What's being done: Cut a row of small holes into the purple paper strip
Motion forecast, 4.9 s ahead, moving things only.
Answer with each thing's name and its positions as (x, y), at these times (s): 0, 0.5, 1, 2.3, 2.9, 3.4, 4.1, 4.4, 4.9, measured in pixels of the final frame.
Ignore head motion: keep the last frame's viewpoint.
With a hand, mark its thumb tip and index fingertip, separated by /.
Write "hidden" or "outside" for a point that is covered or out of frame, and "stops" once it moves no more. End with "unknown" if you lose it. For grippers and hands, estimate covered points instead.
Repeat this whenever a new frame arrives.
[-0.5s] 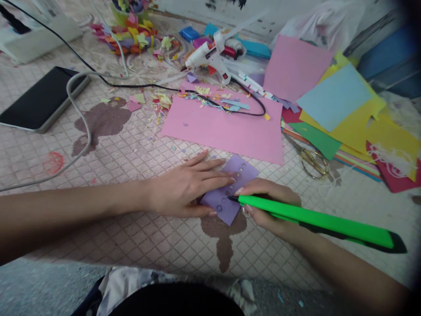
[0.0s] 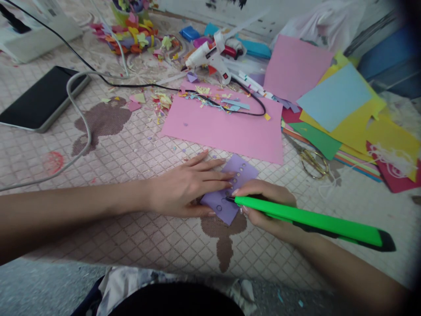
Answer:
left hand: (213, 212)/(234, 187) (213, 212)/(234, 187) (213, 211)/(234, 187) (214, 214)/(235, 187) (215, 213)/(233, 186) (216, 220)/(232, 186) (209, 208)/(235, 190) (214, 211)/(232, 189) (214, 192)/(235, 177)

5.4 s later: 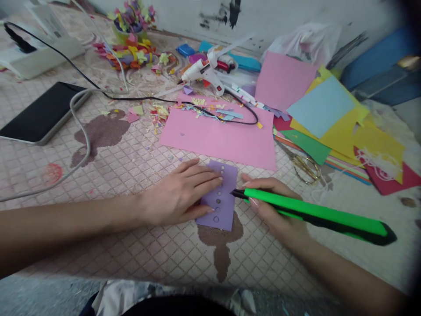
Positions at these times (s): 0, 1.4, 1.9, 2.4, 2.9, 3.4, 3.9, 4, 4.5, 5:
green utility knife: (313, 213) (307, 229) (303, 230) (302, 233) (305, 229) (305, 231) (303, 232) (303, 234) (304, 222) (302, 229)
left hand: (213, 209)/(225, 183) (206, 216)/(227, 187) (207, 216)/(226, 199) stops
right hand: (248, 198)/(244, 189) (242, 211)/(233, 207) (240, 211)/(230, 208) (238, 212)/(229, 210) (240, 209)/(233, 208) (240, 211)/(231, 210) (239, 210)/(230, 209) (238, 211)/(229, 210) (241, 208)/(235, 206) (239, 211)/(230, 208)

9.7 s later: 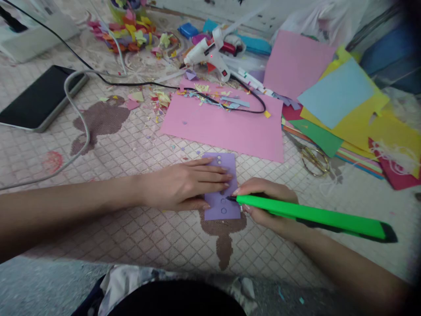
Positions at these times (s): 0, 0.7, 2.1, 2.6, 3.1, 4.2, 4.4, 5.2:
purple paper strip: (221, 186) (221, 186) (221, 186) (222, 186) (224, 187) (214, 185) (212, 189) (212, 189)
green utility knife: (312, 216) (309, 225) (317, 231) (331, 218) (332, 215) (315, 209) (313, 211) (309, 219)
left hand: (212, 208)/(232, 191) (211, 207)/(231, 189) (215, 209)/(233, 189) (216, 212)/(234, 189) (212, 213)/(245, 193) (217, 211)/(231, 177) (219, 212)/(230, 179) (218, 218)/(236, 188)
right hand: (245, 201)/(238, 198) (242, 204)/(231, 200) (245, 202)/(237, 203) (253, 196)/(249, 190) (257, 195)/(251, 188) (248, 191)/(242, 188) (247, 193)/(239, 190) (243, 198)/(234, 195)

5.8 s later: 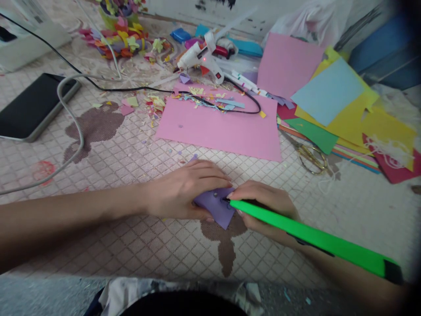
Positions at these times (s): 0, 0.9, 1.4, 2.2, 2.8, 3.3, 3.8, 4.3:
green utility knife: (312, 236) (312, 224) (309, 229) (309, 221) (320, 215) (310, 217) (308, 221) (313, 220)
right hand: (240, 206)/(230, 203) (242, 200)/(234, 199) (240, 207)/(230, 202) (241, 204)/(232, 198) (249, 199)/(242, 195) (240, 199)/(233, 197) (240, 200)/(231, 198) (243, 201)/(235, 197)

